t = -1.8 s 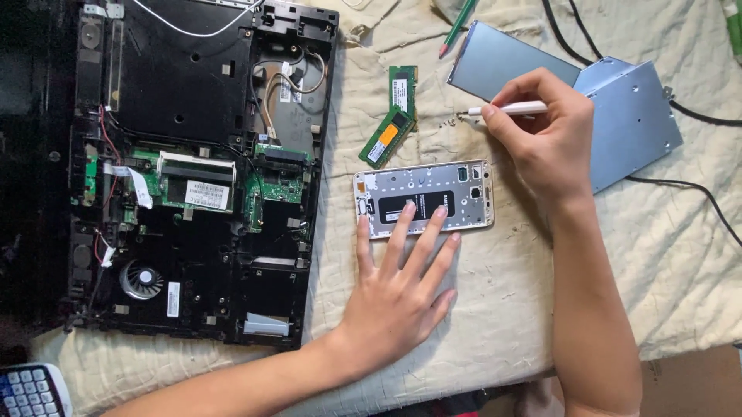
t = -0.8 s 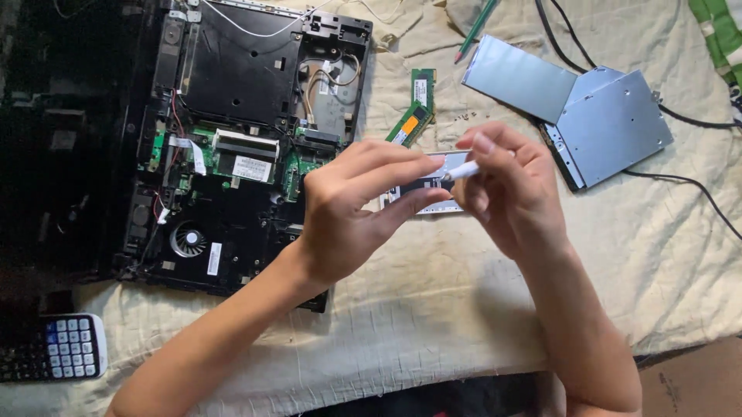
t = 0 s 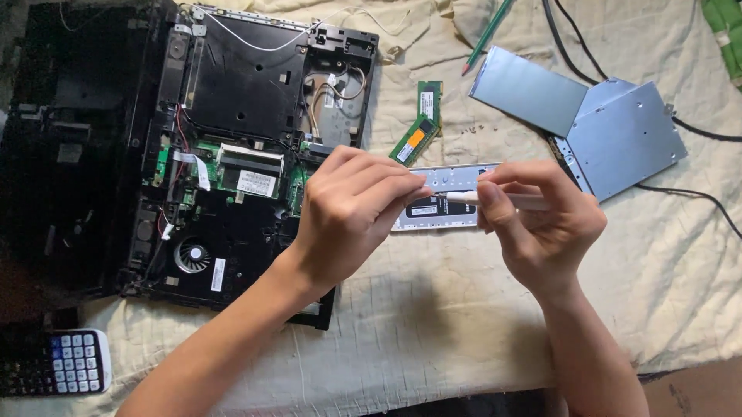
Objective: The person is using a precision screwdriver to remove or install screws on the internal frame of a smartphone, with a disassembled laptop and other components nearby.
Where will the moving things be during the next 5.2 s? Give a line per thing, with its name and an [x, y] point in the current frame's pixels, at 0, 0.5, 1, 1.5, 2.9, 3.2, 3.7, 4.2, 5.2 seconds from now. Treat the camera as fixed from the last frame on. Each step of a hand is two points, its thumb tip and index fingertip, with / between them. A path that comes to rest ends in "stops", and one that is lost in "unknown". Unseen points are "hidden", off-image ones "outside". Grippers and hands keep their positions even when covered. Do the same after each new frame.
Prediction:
white precision screwdriver: [499, 199] [489, 196] [491, 194] [489, 192] [485, 196] [484, 197] [483, 196] [544, 167] [539, 173]
left hand: [423, 189]/[420, 183] [419, 189]/[419, 184] [420, 190]/[421, 189] [421, 187]/[419, 186] [411, 191]/[416, 189] [413, 188]/[414, 192] [413, 191]/[415, 192] [459, 242]/[448, 174] [469, 316]/[450, 242]
right hand: [481, 191]/[493, 180] [471, 188]/[484, 180] [467, 187]/[479, 179] [466, 185]/[478, 171] [460, 190]/[471, 175] [458, 190]/[468, 177] [455, 191]/[465, 176] [519, 161]/[529, 130] [525, 167]/[526, 149]

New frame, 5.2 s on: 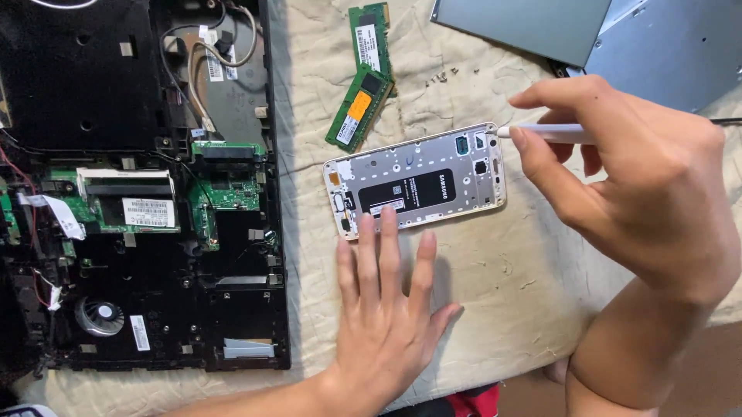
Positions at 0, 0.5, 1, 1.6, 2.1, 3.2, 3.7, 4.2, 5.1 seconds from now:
white precision screwdriver: [550, 133] [524, 164] [531, 154] [528, 138] [513, 139] [513, 139] [509, 137] stops
left hand: [459, 305]/[427, 233] [451, 303]/[391, 229] [408, 283]/[346, 221] [441, 290]/[431, 216] [445, 290]/[425, 214] stops
right hand: [527, 124]/[528, 96] [503, 163]/[499, 133] [509, 150]/[505, 116] [507, 139]/[504, 105] [494, 143]/[491, 115] [492, 144]/[489, 114] stops

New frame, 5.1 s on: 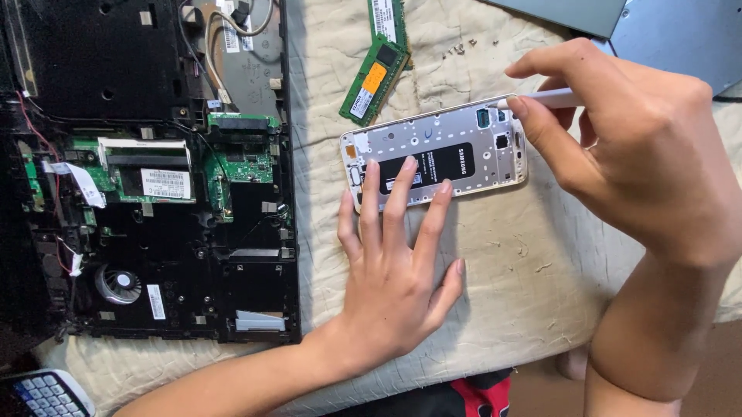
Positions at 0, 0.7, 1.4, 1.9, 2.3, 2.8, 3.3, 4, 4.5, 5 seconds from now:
white precision screwdriver: [546, 98] [547, 99] [547, 97] [544, 94] [526, 97] hidden hidden [537, 90] [529, 88] [521, 86]
left hand: [462, 265]/[445, 184] [463, 264]/[447, 183] [462, 262]/[447, 182] [461, 260]/[445, 179] [465, 253]/[450, 173] [462, 255]/[453, 179] [460, 256]/[441, 175] [449, 274]/[435, 191] [453, 262]/[437, 180] [455, 255]/[438, 172]
right hand: [526, 98]/[523, 65] [526, 99]/[523, 66] [524, 98]/[524, 65] [525, 82]/[525, 62] [495, 60]/[517, 48] [490, 77]/[535, 58] [500, 58]/[526, 41] [517, 111]/[514, 53] [521, 53]/[541, 40] [504, 82]/[510, 56]

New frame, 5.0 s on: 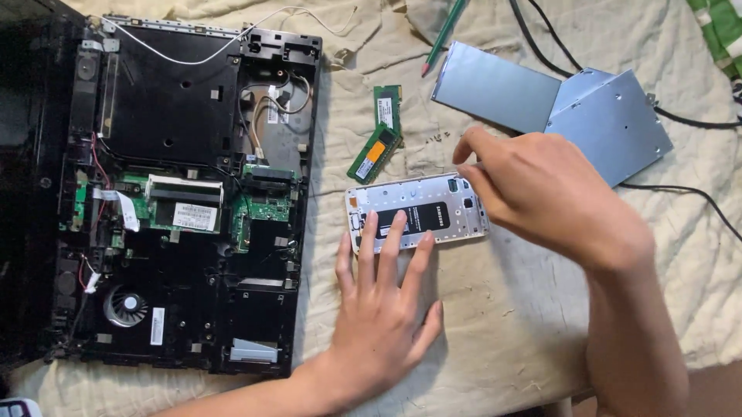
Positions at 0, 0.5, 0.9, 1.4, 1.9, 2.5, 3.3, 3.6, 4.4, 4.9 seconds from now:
white precision screwdriver: [480, 178] [475, 176] [478, 172] [481, 166] [480, 168] [479, 169] [478, 170] [498, 168] [480, 139] [484, 156]
left hand: [441, 306]/[427, 235] [442, 309]/[429, 235] [442, 306]/[429, 234] [441, 308]/[428, 236] [441, 308]/[427, 236] [441, 307]/[424, 237] [438, 310]/[426, 240] [438, 311]/[426, 242] [436, 310]/[428, 241] [435, 282]/[414, 216]
right hand: [469, 174]/[471, 160] [470, 181]/[478, 170] [460, 148]/[482, 157] [470, 169]/[472, 174] [477, 186]/[464, 173] [464, 170]/[469, 160] [465, 175]/[469, 171] [480, 166]/[479, 162] [454, 139]/[467, 135] [487, 136]/[489, 151]

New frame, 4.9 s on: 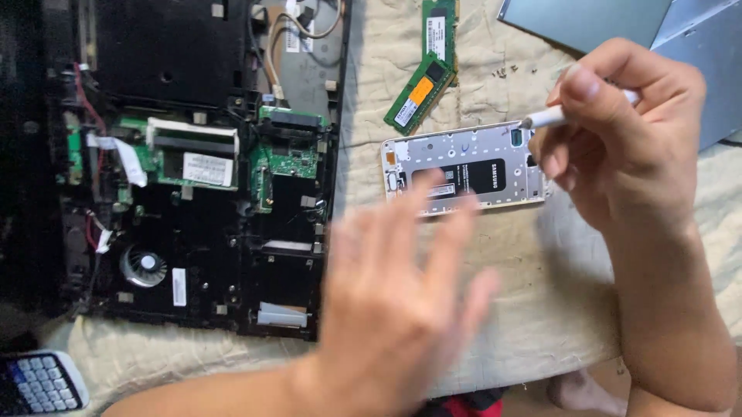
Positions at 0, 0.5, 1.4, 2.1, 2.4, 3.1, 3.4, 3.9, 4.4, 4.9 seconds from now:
white precision screwdriver: [568, 111] [533, 164] [544, 163] [542, 165] [538, 164] [537, 160] [533, 167] [552, 163] [610, 181] [579, 197]
left hand: [487, 272]/[468, 193] [468, 198]/[463, 182] [448, 172]/[459, 168] [448, 178]/[457, 172] [449, 177]/[458, 171] [447, 172]/[450, 170] [449, 179]/[449, 177] [483, 229]/[442, 116] [496, 286]/[501, 213] [490, 286]/[490, 207]
right hand: [578, 81]/[575, 103] [536, 144]/[535, 151] [501, 166]/[527, 158] [502, 173]/[517, 159] [497, 171]/[513, 160] [493, 166]/[509, 155] [485, 175]/[507, 164] [503, 170]/[519, 160] [569, 198]/[577, 156] [563, 199]/[579, 196]

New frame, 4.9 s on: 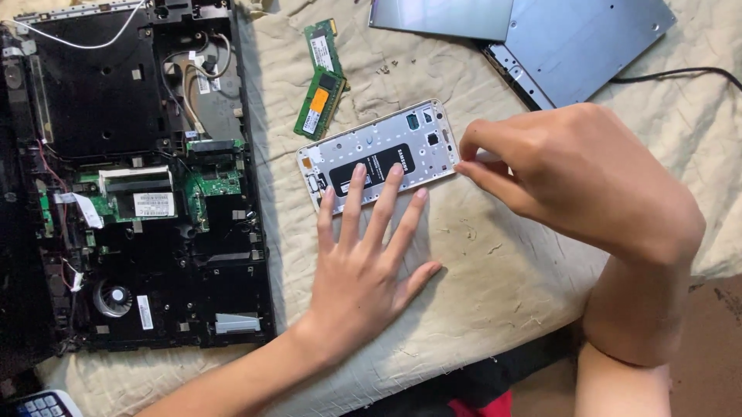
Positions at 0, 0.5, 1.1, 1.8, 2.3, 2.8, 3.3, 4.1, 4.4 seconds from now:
white precision screwdriver: [487, 160] [473, 157] [459, 163] [455, 167] [455, 166] [456, 164] [442, 170] [452, 178] [445, 180]
right hand: [473, 165]/[486, 159] [462, 164]/[474, 159] [448, 172]/[457, 164] [447, 175]/[454, 169] [447, 174]/[454, 168] [449, 172]/[455, 166] [443, 183]/[440, 158] [444, 185]/[454, 152] [457, 200]/[449, 170]

